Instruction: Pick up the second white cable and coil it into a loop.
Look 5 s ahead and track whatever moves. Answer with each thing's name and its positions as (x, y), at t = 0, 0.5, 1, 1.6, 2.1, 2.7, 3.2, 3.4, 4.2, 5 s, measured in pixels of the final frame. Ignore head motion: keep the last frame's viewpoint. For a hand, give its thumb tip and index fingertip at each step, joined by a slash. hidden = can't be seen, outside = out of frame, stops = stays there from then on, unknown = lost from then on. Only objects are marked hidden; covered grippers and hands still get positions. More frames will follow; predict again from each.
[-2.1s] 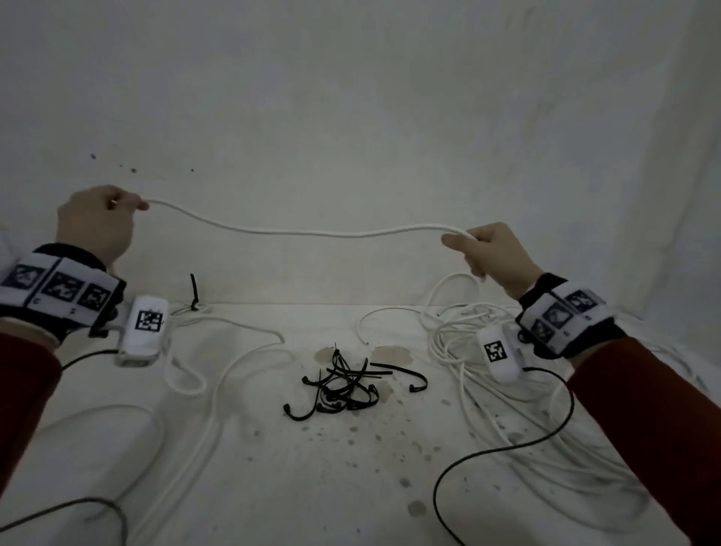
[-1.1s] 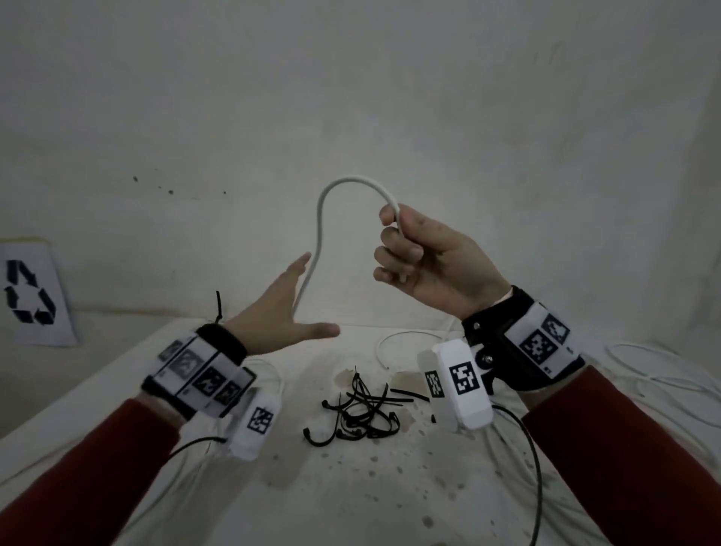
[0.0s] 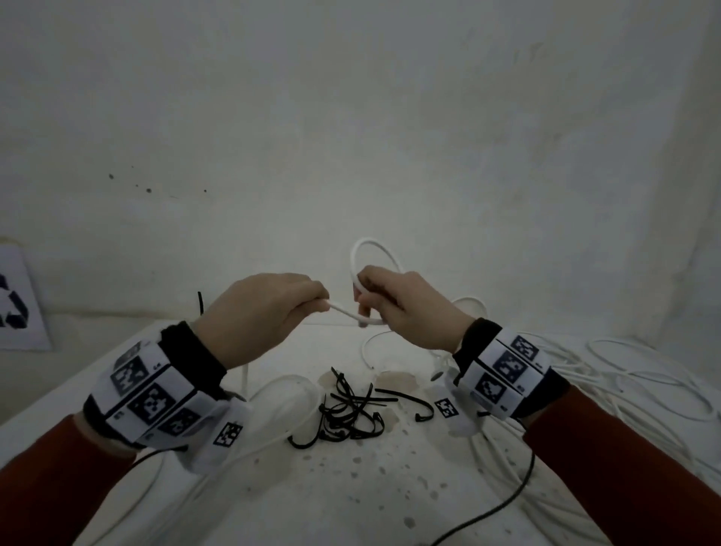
white cable: (363, 281) (328, 262) (393, 199) (386, 248) (409, 216) (334, 242) (321, 263) (328, 258) (382, 267) (473, 278)
left hand: (330, 298)/(321, 302) (311, 237)/(308, 256) (266, 256)/(252, 282) (204, 216)/(197, 238) (299, 292)/(281, 303) (308, 292)/(296, 292) (330, 264)/(317, 254) (319, 259)/(320, 244) (226, 268)/(232, 278) (161, 331)/(168, 340)
right hand: (364, 293)/(365, 303) (363, 240)/(370, 285) (469, 194)/(461, 214) (430, 249)/(435, 280) (472, 210)/(472, 206) (326, 252)/(332, 258) (345, 222)/(350, 277) (369, 216)/(375, 267) (442, 241)/(438, 278) (540, 268)/(536, 290)

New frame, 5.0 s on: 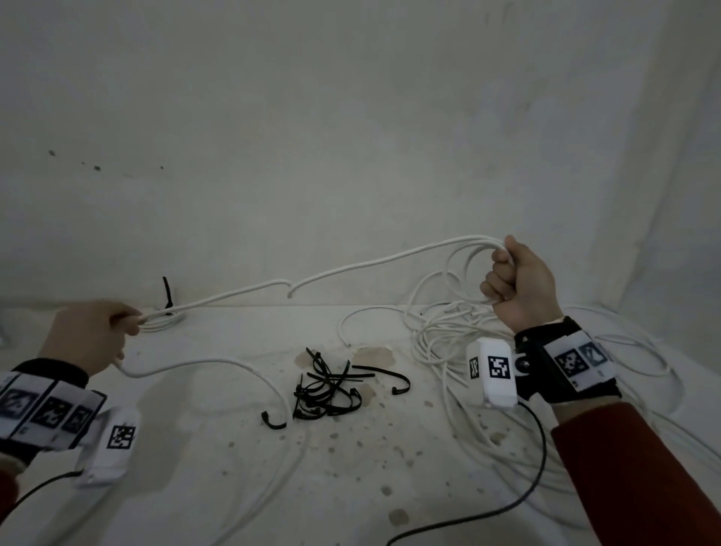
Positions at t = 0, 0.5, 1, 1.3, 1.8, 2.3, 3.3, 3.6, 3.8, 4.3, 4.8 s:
white cable: (445, 250) (428, 235) (356, 229) (308, 234) (334, 221) (338, 257) (373, 262) (427, 226) (435, 210) (419, 168) (404, 189)
left hand: (120, 318)/(129, 328) (134, 391)/(140, 397) (171, 396)/(178, 400) (249, 223)/(285, 270) (271, 196)/(287, 218) (315, 216)/(327, 256) (338, 261)/(343, 297) (307, 309)/(294, 345) (310, 312)/(310, 343) (294, 265)/(303, 291) (322, 303)/(318, 330)
right hand: (511, 237)/(507, 259) (483, 215)/(484, 236) (389, 184)/(394, 214) (345, 182)/(349, 216) (376, 185)/(376, 220) (370, 229)/(367, 255) (421, 222)/(417, 251) (490, 199)/(485, 213) (503, 194)/(493, 198) (501, 148)/(470, 137) (464, 149)/(437, 151)

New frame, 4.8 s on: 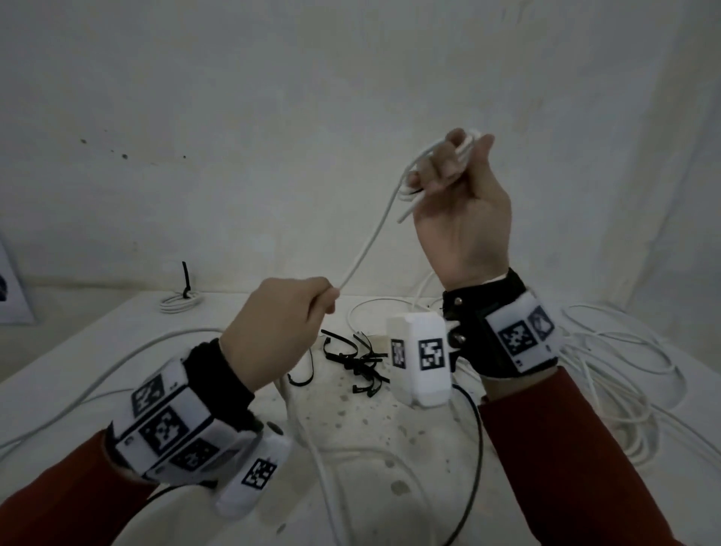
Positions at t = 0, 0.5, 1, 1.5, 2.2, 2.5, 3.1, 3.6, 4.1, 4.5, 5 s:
white cable: (415, 178) (404, 204) (397, 203) (349, 208) (316, 273) (323, 285) (372, 265) (467, 268) (534, 281) (433, 267) (350, 237)
left hand: (335, 282)/(331, 308) (238, 219)/(229, 255) (323, 304)/(293, 326) (321, 320)/(290, 331) (324, 283)/(315, 277) (316, 301)/(327, 286) (290, 279)/(286, 307) (199, 277)/(198, 300) (149, 354)/(140, 379) (201, 323)/(182, 328) (296, 237)/(302, 261)
right hand: (473, 141)/(447, 142) (419, 192)/(409, 212) (454, 180)/(443, 193) (317, 252)/(321, 253) (326, 235)/(356, 288) (330, 272)/(332, 287) (391, 234)/(395, 257) (504, 243)/(490, 264) (578, 259)/(563, 277) (462, 231)/(451, 257) (375, 202)/(368, 230)

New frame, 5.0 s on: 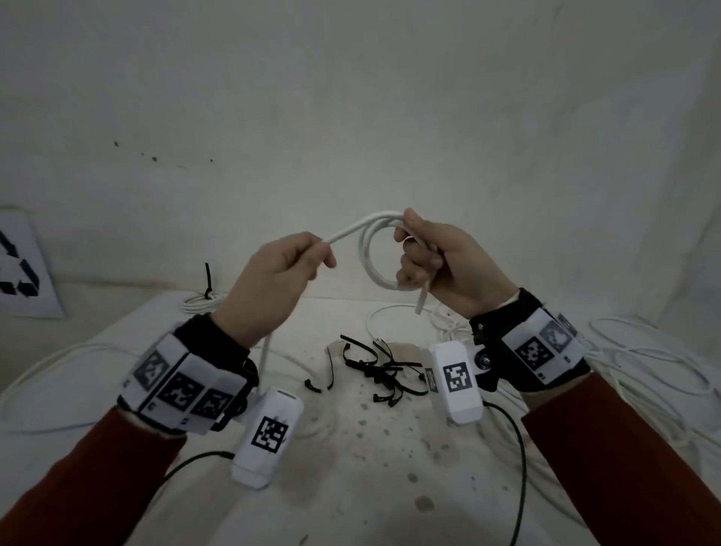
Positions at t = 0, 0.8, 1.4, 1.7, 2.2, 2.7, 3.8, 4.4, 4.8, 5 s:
white cable: (381, 245) (363, 258) (376, 275) (375, 286) (407, 264) (430, 213) (533, 199) (430, 236) (390, 235) (397, 261)
left hand: (327, 244)/(333, 269) (362, 242)/(354, 276) (365, 214)/(348, 273) (365, 231)/(373, 282) (336, 241)/(345, 272) (341, 279)/(343, 303) (222, 287)/(206, 318) (223, 345)/(215, 353) (324, 243)/(337, 283) (286, 205)/(292, 239)
right hand: (407, 210)/(400, 239) (385, 239)/(388, 263) (401, 224)/(388, 290) (404, 239)/(400, 283) (444, 216)/(440, 253) (495, 188)/(469, 187) (595, 180)/(566, 175) (469, 204)/(446, 215) (422, 192)/(398, 213) (425, 221)/(408, 244)

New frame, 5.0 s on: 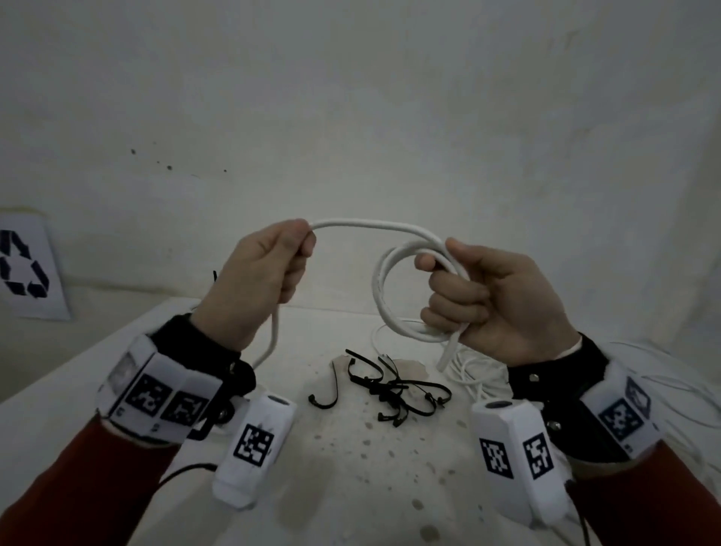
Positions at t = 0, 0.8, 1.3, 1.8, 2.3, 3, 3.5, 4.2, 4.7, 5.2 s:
white cable: (411, 281) (515, 208) (504, 199) (415, 270) (367, 288) (368, 314) (376, 319) (399, 324) (436, 298) (436, 304)
left hand: (301, 221)/(306, 255) (328, 343)/(318, 352) (362, 377)/(345, 392) (317, 289)/(315, 283) (376, 319)/(369, 270) (350, 276)/(350, 310) (366, 278)/(357, 311) (362, 289)/(358, 326) (346, 317)/(344, 340) (345, 298)/(338, 307)
right hand: (441, 243)/(424, 266) (564, 172)/(551, 165) (514, 173)/(510, 173) (398, 297)/(395, 288) (412, 237)/(393, 305) (378, 280)/(368, 308) (384, 278)/(378, 293) (436, 257)/(425, 308) (473, 259)/(467, 274) (461, 259)/(462, 280)

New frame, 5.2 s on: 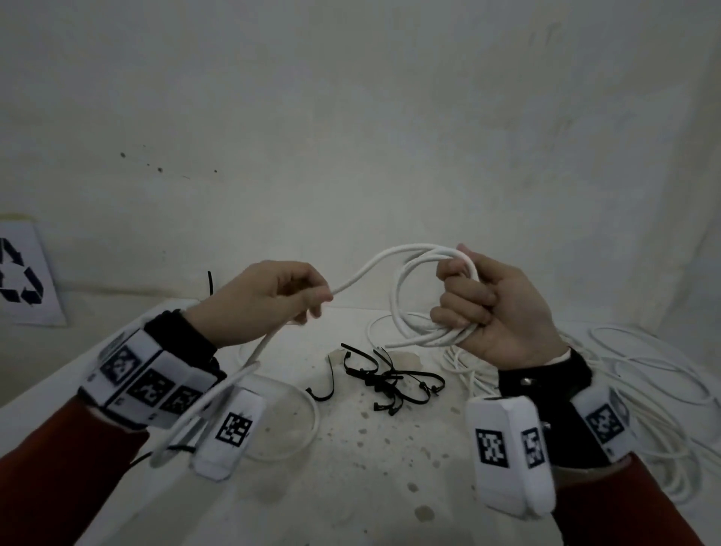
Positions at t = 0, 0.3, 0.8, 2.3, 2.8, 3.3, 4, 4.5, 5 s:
white cable: (422, 293) (396, 295) (446, 282) (521, 257) (591, 256) (486, 262) (358, 335) (321, 311) (328, 316)
left hand: (335, 290)/(329, 300) (366, 267)/(364, 264) (243, 232)/(254, 239) (279, 327)/(273, 341) (288, 372)/(273, 386) (192, 348)/(191, 382) (275, 286)/(274, 296) (320, 312)/(319, 303) (320, 280)/(337, 287)
right hand: (446, 249)/(446, 268) (427, 248)/(421, 275) (474, 243)/(456, 261) (574, 243)/(567, 236) (632, 233)/(628, 235) (453, 282)/(452, 288) (373, 327)/(414, 346) (322, 297)/(324, 314) (341, 276)/(336, 310)

